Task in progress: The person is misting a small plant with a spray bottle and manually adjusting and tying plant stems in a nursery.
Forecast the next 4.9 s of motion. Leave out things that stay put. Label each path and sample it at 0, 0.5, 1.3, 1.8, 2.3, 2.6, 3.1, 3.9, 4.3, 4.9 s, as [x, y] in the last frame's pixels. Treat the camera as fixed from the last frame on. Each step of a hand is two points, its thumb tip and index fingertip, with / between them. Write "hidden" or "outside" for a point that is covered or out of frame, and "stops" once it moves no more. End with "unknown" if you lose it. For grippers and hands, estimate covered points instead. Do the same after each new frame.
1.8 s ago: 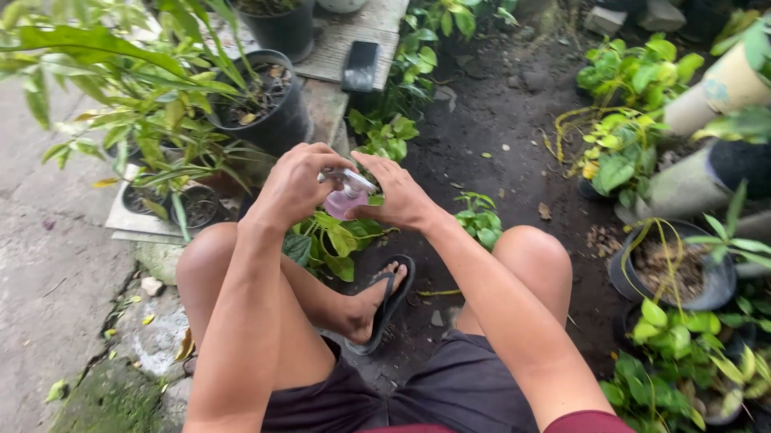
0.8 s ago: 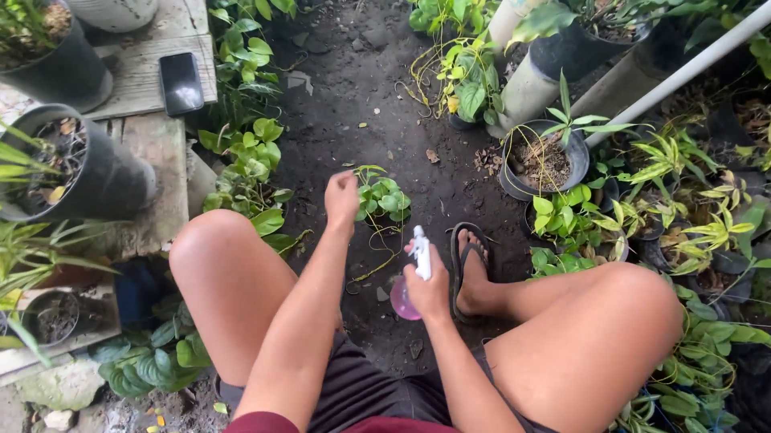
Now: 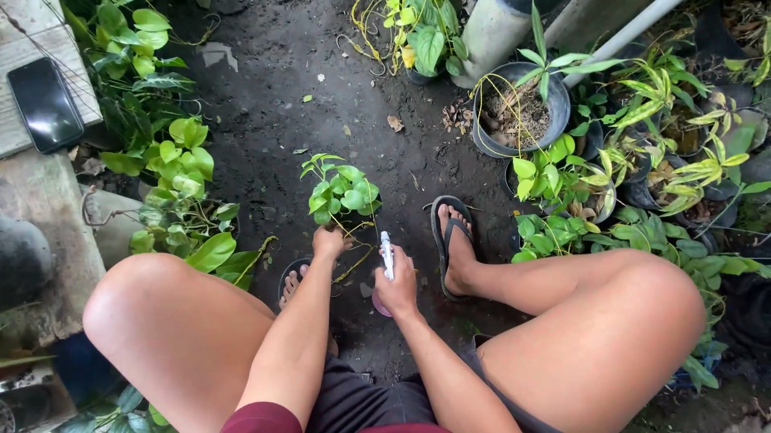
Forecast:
pink spray bottle with white trigger: [384, 279] [387, 281] [365, 293] [366, 289] [366, 289] [362, 286] [362, 285] [368, 282] [376, 282] [377, 280]
small potted plant with round green leaves: [345, 198] [366, 215] stops
left hand: [340, 227]/[337, 226] [375, 244]/[371, 247] [351, 229]/[343, 227] [354, 233]/[347, 226] [334, 236]/[320, 219] [336, 214]/[331, 209] [334, 220]/[333, 217] [339, 211]/[336, 213] [339, 202]/[341, 203] [336, 225]/[333, 221]
right hand: [382, 272]/[383, 250] [384, 275]/[384, 251] [358, 283]/[360, 267] [363, 283]/[363, 265] [361, 282]/[359, 262] [357, 280]/[353, 258] [354, 279]/[354, 258] [365, 279]/[365, 260] [373, 269]/[373, 251] [376, 269]/[378, 248]

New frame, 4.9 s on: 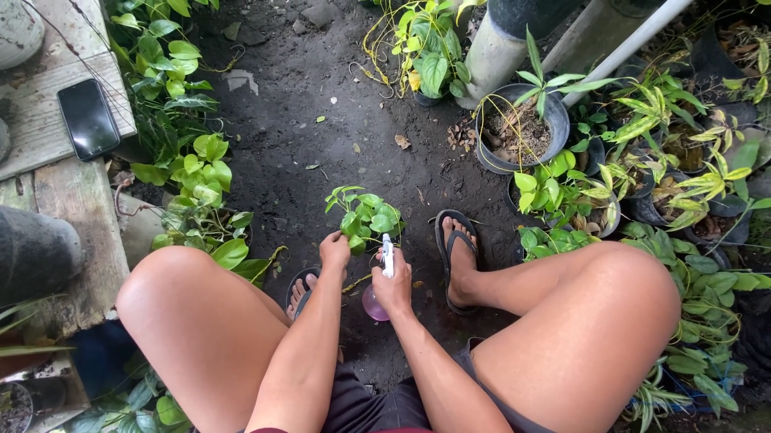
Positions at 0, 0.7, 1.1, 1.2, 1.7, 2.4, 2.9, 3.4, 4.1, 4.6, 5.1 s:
pink spray bottle with white trigger: [381, 285] [389, 278] [391, 277] [392, 276] [390, 278] [385, 288] [394, 283] [395, 279] [363, 294] [357, 293] [366, 282]
left hand: [343, 235]/[341, 231] [365, 216]/[365, 227] [370, 217]/[362, 227] [368, 216]/[363, 228] [382, 230]/[355, 223] [318, 235]/[321, 231] [345, 236]/[345, 231] [348, 242]/[348, 243] [306, 231]/[323, 223] [309, 212]/[330, 212] [346, 223]/[331, 220]
right hand: [379, 274]/[382, 254] [390, 266]/[399, 246] [389, 267]/[397, 248] [390, 267]/[398, 248] [388, 269]/[395, 249] [383, 273]/[386, 254] [392, 274]/[396, 258] [393, 269]/[397, 251] [355, 283]/[353, 263] [352, 285]/[350, 270] [362, 271]/[364, 249]

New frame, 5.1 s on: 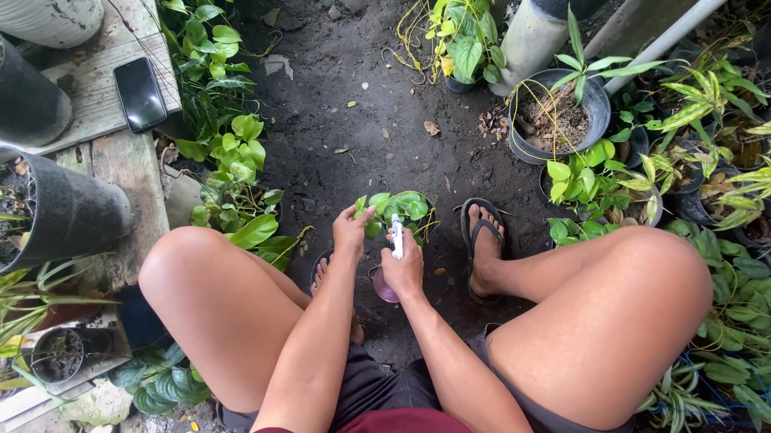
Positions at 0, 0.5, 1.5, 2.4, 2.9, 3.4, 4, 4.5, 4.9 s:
pink spray bottle with white trigger: [390, 265] [390, 265] [392, 265] [397, 268] [400, 270] [408, 258] stops
left hand: [373, 207]/[358, 204] [378, 211]/[366, 194] [387, 213]/[386, 202] [367, 205]/[369, 202] [360, 208]/[366, 197] [377, 213]/[381, 222] [392, 207]/[380, 199] [380, 198]/[380, 204] [389, 206]/[381, 200]
right hand: [387, 253]/[390, 232] [388, 254]/[389, 234] [388, 256]/[392, 234] [393, 259]/[396, 239] [396, 260]/[398, 244] [401, 244]/[397, 231] stops

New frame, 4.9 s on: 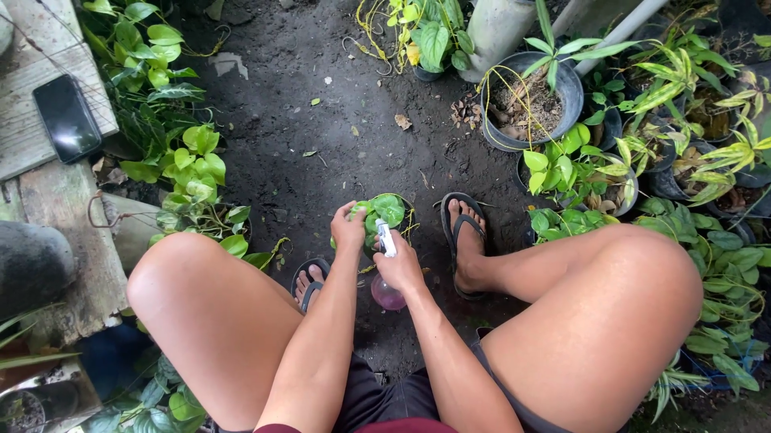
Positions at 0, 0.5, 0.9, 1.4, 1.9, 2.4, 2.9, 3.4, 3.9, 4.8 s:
pink spray bottle with white trigger: [388, 271] [394, 256] [388, 256] [395, 261] [393, 265] [397, 257] [401, 255] [408, 256] [417, 261] [421, 262]
left hand: [363, 210]/[354, 203] [373, 208]/[375, 197] [359, 207]/[365, 194] [377, 205]/[376, 203] [367, 211]/[370, 207] [384, 217]/[377, 207] [392, 209]/[388, 211] [388, 201]/[387, 210] [387, 222]/[386, 207] [408, 212]/[396, 208]
right hand: [378, 258]/[376, 241] [385, 245]/[387, 210] [384, 250]/[379, 222] [390, 249]/[392, 227] [386, 257]/[383, 239] [389, 248]/[393, 224] [398, 245]/[402, 221] [406, 243]/[407, 223] [409, 247]/[406, 232] [415, 246]/[417, 230]

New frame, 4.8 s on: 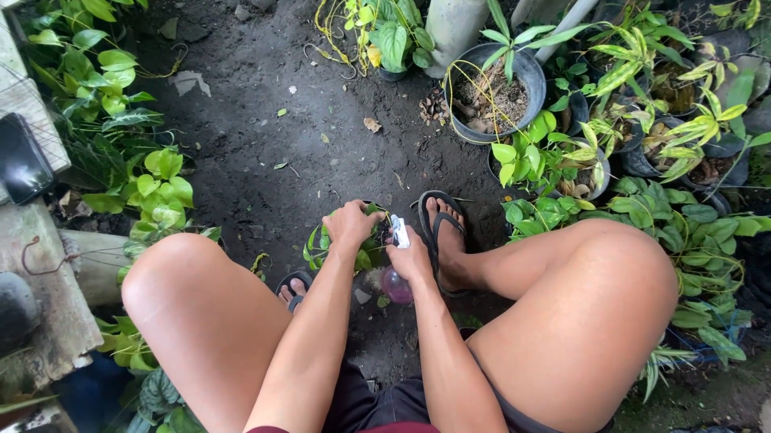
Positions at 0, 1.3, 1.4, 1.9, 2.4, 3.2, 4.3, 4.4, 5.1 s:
pink spray bottle with white trigger: [398, 265] [380, 268] [380, 268] [380, 261] [381, 260] [370, 271] [377, 282] [377, 280] [317, 266]
left hand: [381, 215]/[370, 212] [351, 220]/[350, 208] [352, 221]/[351, 206] [353, 218]/[348, 208] [324, 201]/[330, 189] [324, 226]/[327, 213] [354, 237]/[346, 234] [353, 233]/[346, 233] [219, 215]/[260, 228]
right hand: [390, 249]/[391, 232] [360, 255]/[362, 229] [362, 253]/[361, 232] [371, 250]/[369, 231] [375, 248]/[373, 229] [353, 262]/[352, 240] [363, 271]/[363, 252] [364, 269]/[363, 251] [295, 265]/[290, 232]

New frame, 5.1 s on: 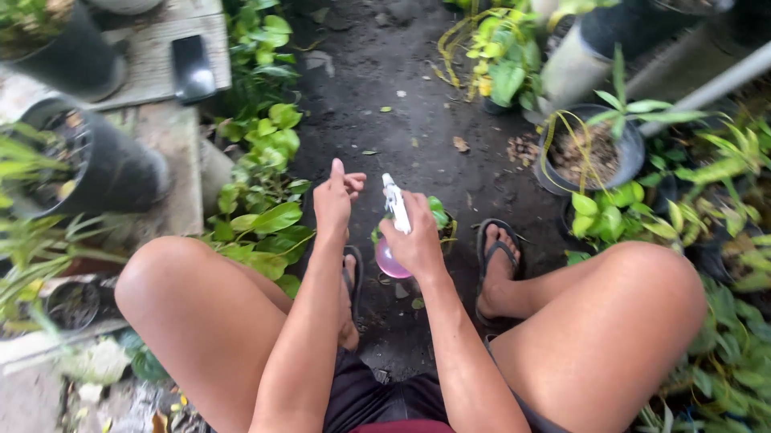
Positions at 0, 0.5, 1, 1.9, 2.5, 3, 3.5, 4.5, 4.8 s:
pink spray bottle with white trigger: [394, 237] [180, 224] [149, 215] [146, 220] stops
left hand: [337, 162]/[362, 186] [101, 229]/[104, 222] [106, 243]/[84, 246] [396, 242]/[391, 249] [413, 236]/[403, 236] [401, 234]/[392, 229] [397, 233]/[389, 232] [407, 221]/[405, 209] [421, 222]/[414, 207]
right hand: [387, 223]/[390, 196] [141, 240]/[156, 215] [157, 200]/[142, 186] [405, 238]/[417, 241] [417, 232]/[418, 238] [418, 238]/[420, 243] [426, 248]/[427, 241] [422, 226]/[448, 203] [433, 207]/[433, 220]

